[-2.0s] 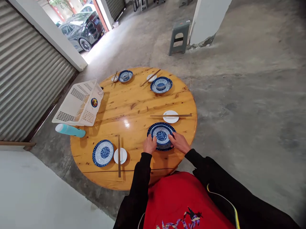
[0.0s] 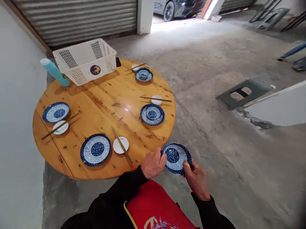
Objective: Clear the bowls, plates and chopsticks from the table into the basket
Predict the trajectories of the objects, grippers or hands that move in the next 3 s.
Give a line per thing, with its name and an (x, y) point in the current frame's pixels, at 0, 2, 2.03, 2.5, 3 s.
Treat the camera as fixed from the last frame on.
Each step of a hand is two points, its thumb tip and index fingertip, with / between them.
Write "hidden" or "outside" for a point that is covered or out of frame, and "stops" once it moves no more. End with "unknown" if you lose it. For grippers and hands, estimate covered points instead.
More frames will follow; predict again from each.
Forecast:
blue and white patterned bowl: (175, 158) (153, 114) (153, 114) (155, 113) (179, 91)
left hand: (163, 154)/(163, 156) (149, 116)/(143, 116) (150, 116)/(143, 116) (149, 116)/(146, 117) (175, 93)/(172, 95)
right hand: (183, 160)/(183, 168) (158, 111)/(157, 111) (158, 111)/(157, 112) (159, 110)/(161, 112) (183, 86)/(183, 91)

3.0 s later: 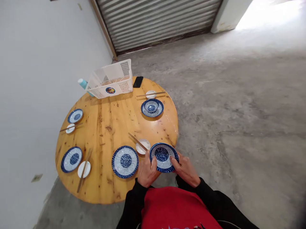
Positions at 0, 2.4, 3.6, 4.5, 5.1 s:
blue and white patterned bowl: (164, 157) (153, 107) (169, 63) (111, 75) (104, 91)
left hand: (154, 157)/(155, 154) (148, 109)/(146, 112) (167, 65)/(160, 70) (144, 80)/(143, 89) (148, 84)/(150, 92)
right hand: (171, 156)/(172, 160) (155, 104)/(153, 106) unknown

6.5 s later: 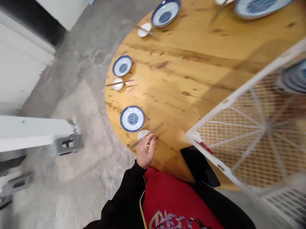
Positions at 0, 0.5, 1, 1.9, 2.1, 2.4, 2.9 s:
blue and white patterned bowl: (283, 73) (276, 76) stops
blue-rimmed patterned plate: (132, 119) (132, 119) (132, 119) (128, 123) (121, 114) (108, 98) (102, 72)
left hand: (152, 142)/(153, 139) (121, 139)/(124, 139) (94, 144)/(100, 144) (91, 113)/(95, 114) (92, 106)/(96, 108) (91, 94)/(95, 97) (76, 73)/(82, 77)

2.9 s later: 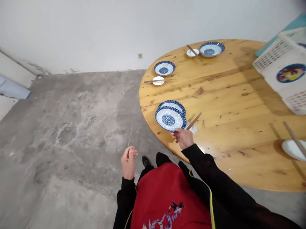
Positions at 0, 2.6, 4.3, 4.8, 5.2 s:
blue-rimmed patterned plate: (212, 49) (212, 49) (212, 49) (213, 46) (202, 60)
blue-rimmed patterned plate: (164, 68) (174, 109) (174, 115) stops
left hand: (133, 148)/(134, 148) (172, 90)/(169, 91) (192, 46)/(190, 51) (206, 39)/(203, 42) unknown
right hand: (173, 129)/(176, 129) (174, 119)/(169, 120) unknown

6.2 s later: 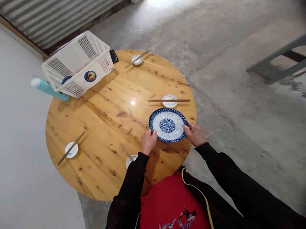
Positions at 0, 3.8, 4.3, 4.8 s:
blue-rimmed patterned plate: (168, 125) (204, 12) (163, 16) (124, 8)
left hand: (154, 131)/(153, 137) (200, 9)/(195, 18) (163, 2)/(162, 11) outside

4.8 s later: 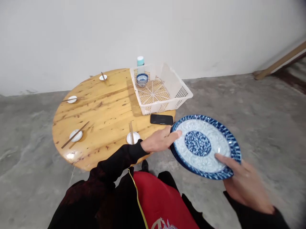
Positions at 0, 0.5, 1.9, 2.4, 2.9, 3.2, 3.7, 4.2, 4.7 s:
blue-rimmed patterned plate: (205, 146) (170, 78) (154, 102) stops
pair of wooden chopsticks: (131, 132) (131, 132) (131, 132) (131, 132) (134, 138) (135, 137) (138, 129) (141, 132) (104, 138)
pair of wooden chopsticks: (75, 135) (75, 135) (75, 135) (75, 135) (75, 135) (75, 135) (75, 135) (83, 134) (96, 137)
left hand: (184, 132)/(173, 135) (157, 77)/(159, 82) (149, 94)/(147, 92) (112, 92)/(118, 95) (138, 153)/(133, 156) (137, 154)/(135, 155) (105, 147)/(106, 148) (71, 145)/(73, 144) (94, 151)/(96, 151)
right hand: (217, 156)/(212, 156) (178, 80)/(177, 77) (160, 99)/(161, 96) unknown

